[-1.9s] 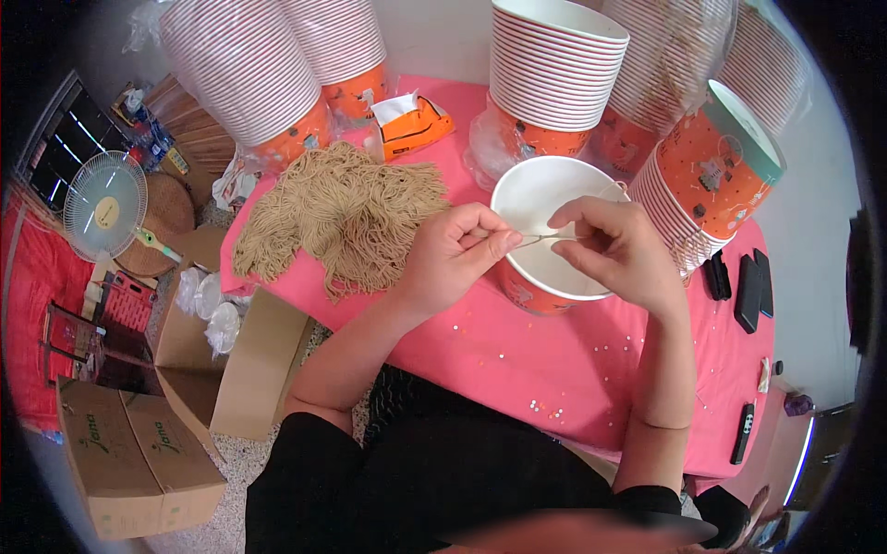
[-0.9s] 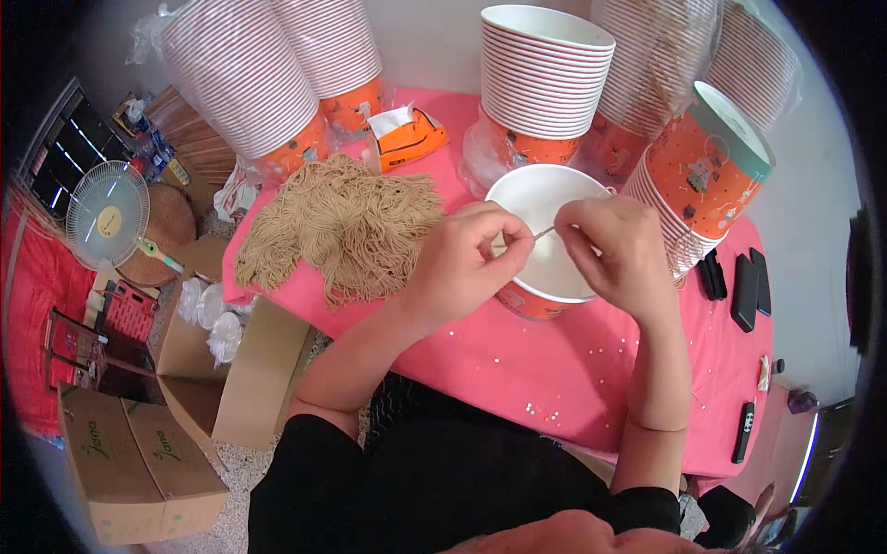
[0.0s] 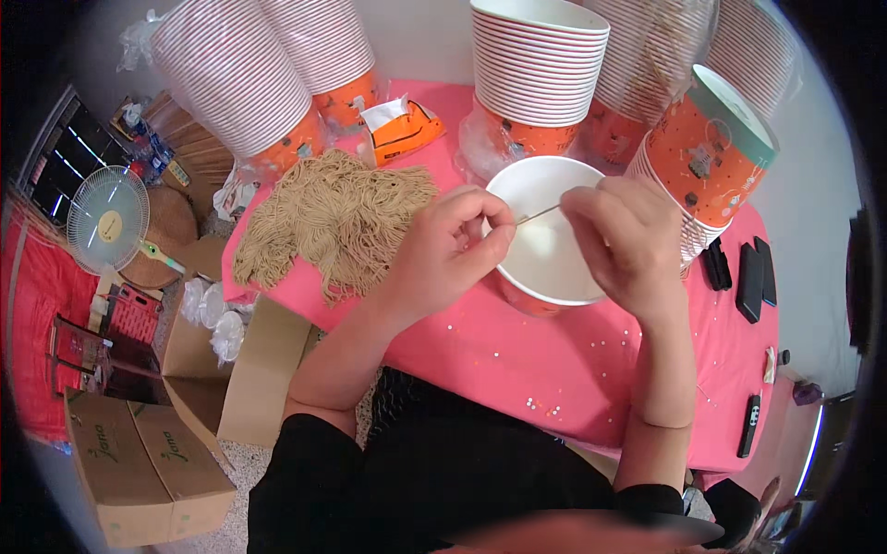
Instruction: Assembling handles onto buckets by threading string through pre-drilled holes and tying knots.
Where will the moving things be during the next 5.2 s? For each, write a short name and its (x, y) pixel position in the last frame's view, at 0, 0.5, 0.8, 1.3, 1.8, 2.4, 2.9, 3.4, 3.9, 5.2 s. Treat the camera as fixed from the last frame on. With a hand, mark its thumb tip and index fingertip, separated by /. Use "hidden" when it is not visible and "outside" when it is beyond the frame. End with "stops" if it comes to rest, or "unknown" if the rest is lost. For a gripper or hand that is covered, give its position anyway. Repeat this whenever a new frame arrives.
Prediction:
orange Halloween paper bucket: (552, 235) (574, 248) (574, 246) (575, 284) (558, 227) (600, 122) (771, 71) (734, 113) (719, 149) (708, 139)
tan twine string: (554, 208) (606, 173) (609, 168) (500, 218) hidden hidden hidden hidden hidden hidden
orange Halloween paper bucket: (539, 21) (539, 21) (539, 21) (539, 21) (539, 21) (539, 21) (539, 21) (539, 21) hidden (515, 13)
left hand: (507, 237)/(503, 232) (483, 251)/(485, 238) (529, 324)/(542, 289) (491, 341)/(482, 303) (468, 262)/(464, 212) (531, 201)/(542, 206) (511, 220)/(512, 211) (520, 241)/(519, 228) (519, 245)/(523, 233) (527, 252)/(529, 242)
right hand: (574, 213)/(582, 209) (647, 167)/(648, 157) (638, 162)/(641, 156) (609, 203)/(612, 203) (640, 207)/(615, 176) (727, 115)/(694, 109) unknown

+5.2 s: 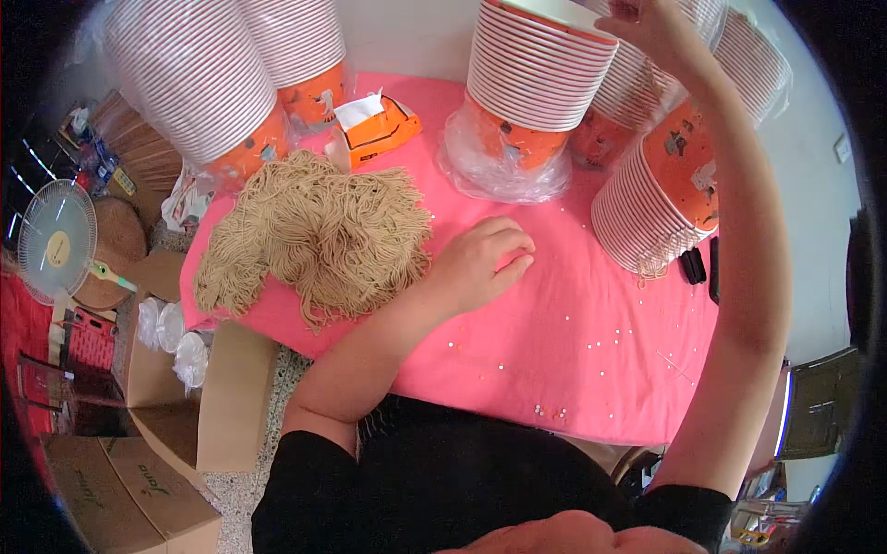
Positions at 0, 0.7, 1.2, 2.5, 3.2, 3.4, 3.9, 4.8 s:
orange Halloween paper bucket: (552, 17) (535, 1) (665, 27) (579, 230) (577, 247) (570, 235) (562, 227) (572, 232)
left hand: (525, 261)/(526, 250) (530, 266)/(527, 256) (518, 249)/(516, 235) (462, 263)/(463, 258) (542, 227)/(549, 207) (530, 253)/(538, 235) (527, 267)/(528, 251) (489, 239)/(512, 222)
right hand: (601, 28)/(615, 19) (584, 20)/(602, 25) (790, 91)/(783, 66) (645, 203)/(643, 197) (635, 221)/(637, 212) (627, 231)/(631, 216) (616, 239)/(619, 218) (616, 277)/(622, 256)

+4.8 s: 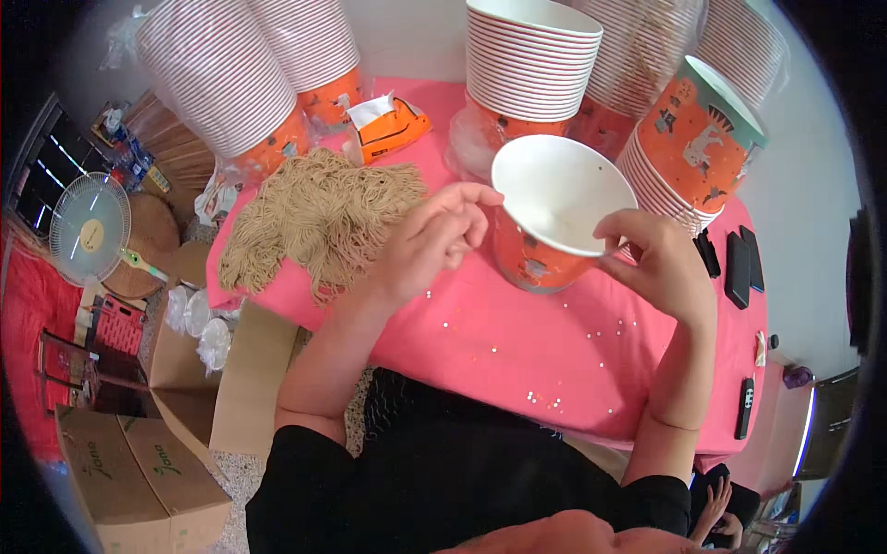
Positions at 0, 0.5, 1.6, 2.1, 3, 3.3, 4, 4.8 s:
orange Halloween paper bucket: (557, 213) (555, 211) (555, 211) (555, 211) (555, 211) (555, 211) (557, 215) (572, 227)
tan twine string: hidden (506, 272) (450, 281) (444, 280) (525, 242) (524, 243) (540, 219) (583, 251)
left hand: (469, 218)/(495, 203) (508, 263)/(511, 216) (526, 298)/(529, 275) (523, 299)/(521, 298) (507, 252)/(502, 250) (513, 247)/(506, 245) (486, 243)/(480, 224) (498, 305)/(523, 258)
right hand: (605, 257)/(609, 235) (523, 289)/(527, 269) (540, 313)/(548, 296) (542, 304)/(542, 287) (567, 254)/(573, 242) (566, 242)/(569, 237) (587, 205)/(590, 195) (747, 223)/(749, 222)

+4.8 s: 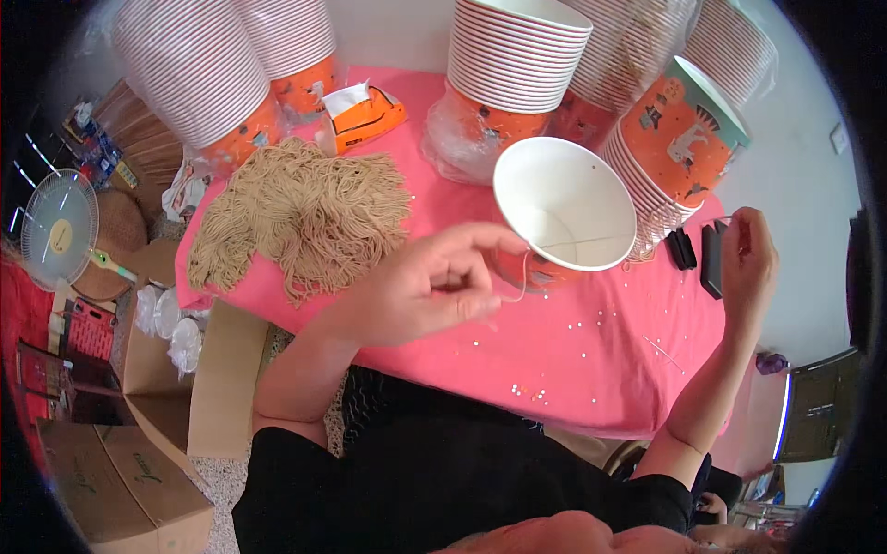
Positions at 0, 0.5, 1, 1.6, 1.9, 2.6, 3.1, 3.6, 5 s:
tan twine string: (568, 244) (528, 258) (556, 253) (570, 210) (553, 208) (557, 225) (547, 239) (535, 244) (534, 235)
left hand: (491, 300)/(515, 251) (452, 311)/(483, 293) (510, 219)/(515, 220) (547, 229)/(548, 225) (537, 215)/(539, 220) (516, 225)/(517, 216) (534, 240)/(531, 236) (527, 253)/(526, 241) (514, 225)/(526, 226)
right hand: (734, 222)/(736, 222) (698, 262)/(701, 252) (627, 258)/(633, 250) (597, 210)/(600, 200) (573, 248)/(584, 232) (610, 235)/(616, 229) (562, 241)/(574, 234) (547, 250)/(555, 250) (549, 237)/(554, 231)

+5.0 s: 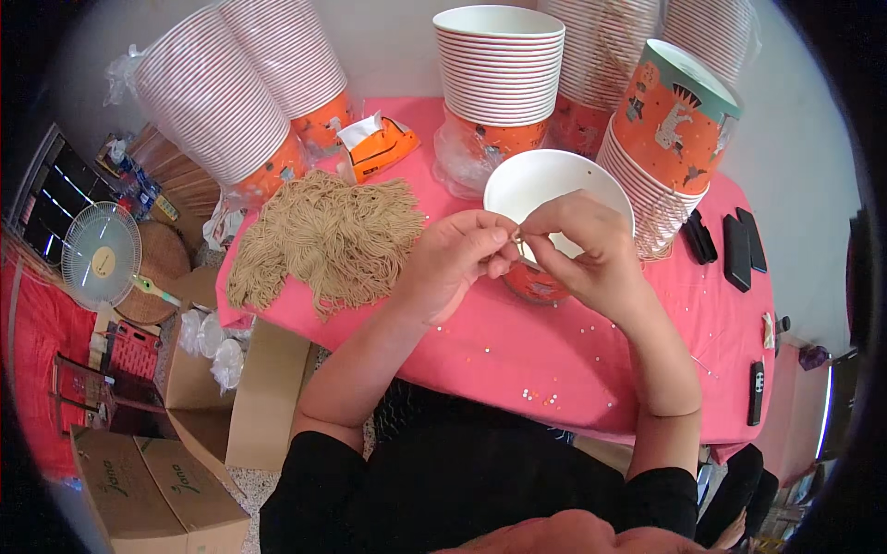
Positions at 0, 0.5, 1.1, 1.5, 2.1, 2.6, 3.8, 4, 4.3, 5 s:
orange Halloween paper bucket: (554, 226) (554, 226) (554, 226) (547, 231) (549, 227) (551, 229) (555, 222) (584, 225) (561, 228) (554, 225)
tan twine string: (518, 240) (529, 234) (544, 229) (546, 231) (538, 259) (544, 256) (605, 211) (611, 199) (601, 209) (601, 228)
left hand: (498, 232)/(513, 232) (509, 231)/(516, 219) (517, 248)/(517, 242) (528, 234)/(523, 222) (515, 264)/(514, 254) (530, 268)/(527, 250) (549, 309)/(571, 282) (537, 305)/(556, 288) (538, 300)/(560, 282) (494, 249)/(493, 233)
right hand: (532, 240)/(534, 233) (535, 238)/(542, 233) (560, 227)/(566, 221) (555, 232)/(565, 227) (553, 262)/(554, 288) (554, 255)/(552, 279) (712, 170)/(690, 207) (727, 166)/(702, 201) (708, 183)/(678, 213) (687, 227)/(657, 250)

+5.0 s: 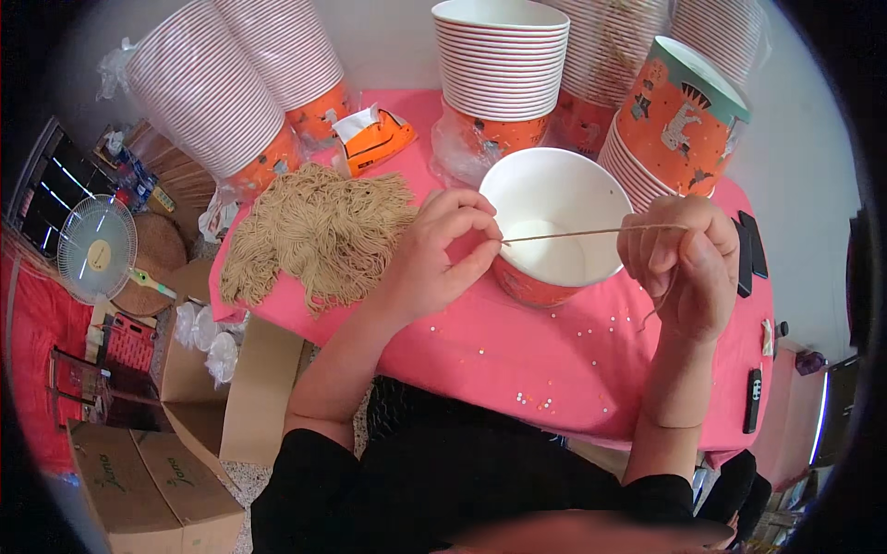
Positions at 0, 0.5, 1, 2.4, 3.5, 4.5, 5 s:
orange Halloween paper bucket: (553, 227) (551, 223) (548, 224) (529, 221) (552, 204) (543, 215) (539, 215)
tan twine string: (603, 231) (597, 210) (596, 171) (546, 193) (519, 202) (530, 208) (532, 203)
left hand: (490, 249)/(489, 232) (490, 246)/(487, 236) (493, 257)/(495, 232) (503, 286)/(508, 275) (512, 298)/(520, 297) (506, 279)/(516, 263) (499, 270)/(496, 261)
right hand: (695, 236)/(662, 259) (699, 199)/(676, 220) (671, 186)/(651, 184) (582, 252)/(575, 209) (572, 284)/(573, 278) (558, 292)/(543, 278) (533, 273)/(529, 260)

